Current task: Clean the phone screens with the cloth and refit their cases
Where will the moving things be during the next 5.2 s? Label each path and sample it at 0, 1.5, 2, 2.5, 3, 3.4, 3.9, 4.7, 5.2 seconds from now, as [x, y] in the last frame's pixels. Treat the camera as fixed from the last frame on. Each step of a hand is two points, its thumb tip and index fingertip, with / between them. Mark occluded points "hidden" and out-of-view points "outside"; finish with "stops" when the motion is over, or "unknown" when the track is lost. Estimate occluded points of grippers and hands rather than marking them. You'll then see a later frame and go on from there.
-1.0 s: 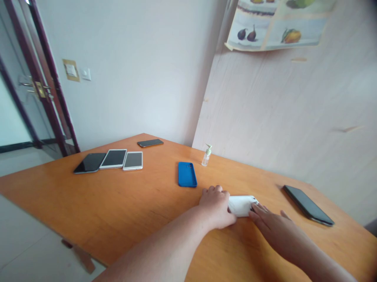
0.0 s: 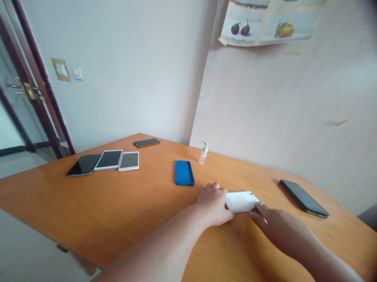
small grey-white cleaning cloth: [257, 210] [253, 205] [248, 197] [244, 194] [235, 195] [239, 197] [232, 200] [239, 194] [238, 199]
left hand: [234, 214]/[225, 201] [231, 212]/[226, 200] [229, 208]/[226, 200] [227, 208]/[226, 198] [230, 211]/[226, 201] [233, 215]/[226, 202] [234, 216]/[225, 202] [233, 215]/[226, 202] [231, 212]/[226, 201]
right hand: [252, 214]/[254, 216] [252, 208]/[249, 207] [247, 201]/[241, 197] [246, 197]/[240, 190] [239, 201]/[233, 192] [243, 203]/[236, 194] [240, 208]/[231, 199] [242, 203]/[235, 194] [244, 210]/[237, 198]

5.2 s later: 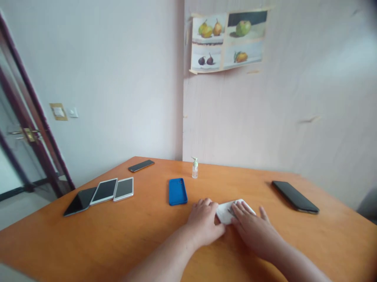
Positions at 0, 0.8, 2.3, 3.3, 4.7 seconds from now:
white smartphone: [228, 212] [230, 209] [235, 207] [240, 202] [243, 202]
small grey-white cleaning cloth: [232, 211] [242, 211] [247, 195] [227, 203] [228, 203]
left hand: [225, 226]/[220, 215] [222, 222]/[221, 212] [228, 214]/[225, 215] [225, 211]/[222, 216] [226, 211]/[223, 217]
right hand: [239, 221]/[232, 209] [244, 214]/[243, 216] [247, 191]/[246, 193] [229, 202]/[229, 205] [228, 202]/[228, 206]

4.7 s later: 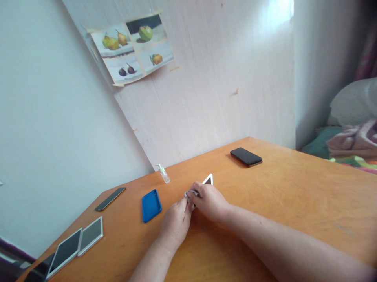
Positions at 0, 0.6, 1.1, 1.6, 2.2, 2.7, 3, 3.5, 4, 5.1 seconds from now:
white smartphone: [203, 186] [199, 193] [198, 197] [198, 197] [198, 197] [197, 198] [198, 197] [196, 199] [194, 200] [192, 202]
small grey-white cleaning cloth: [191, 194] [208, 175] [208, 185] [212, 185] [209, 186] [206, 189] [208, 187] [203, 191] [201, 194] [193, 199]
left hand: [190, 202]/[192, 208] [190, 202]/[192, 204] [188, 202]/[191, 206] [188, 202]/[191, 204] [188, 202]/[191, 204] [189, 202]/[192, 204] [189, 202]/[192, 203] [189, 203]/[192, 201] [190, 203]/[193, 201] [192, 203]/[197, 201]
right hand: [190, 193]/[192, 197] [208, 172]/[210, 178] [207, 184]/[208, 184] [211, 185]/[210, 186] [209, 186]/[209, 187] [206, 189]/[205, 190] [206, 188]/[206, 190] [203, 192]/[204, 193] [202, 193]/[201, 195] [196, 198]/[193, 200]

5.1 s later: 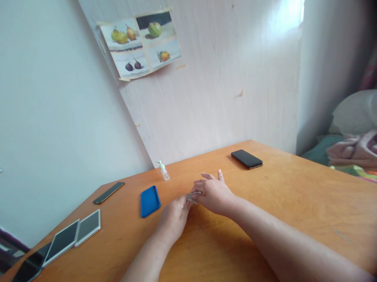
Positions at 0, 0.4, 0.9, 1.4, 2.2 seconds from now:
small grey-white cleaning cloth: [193, 197] [203, 191] [204, 190] [201, 194] [192, 194]
right hand: [196, 195]/[193, 198] [204, 191]/[201, 194] [206, 192]/[201, 193] [202, 192]/[199, 196] [193, 194]/[191, 196]

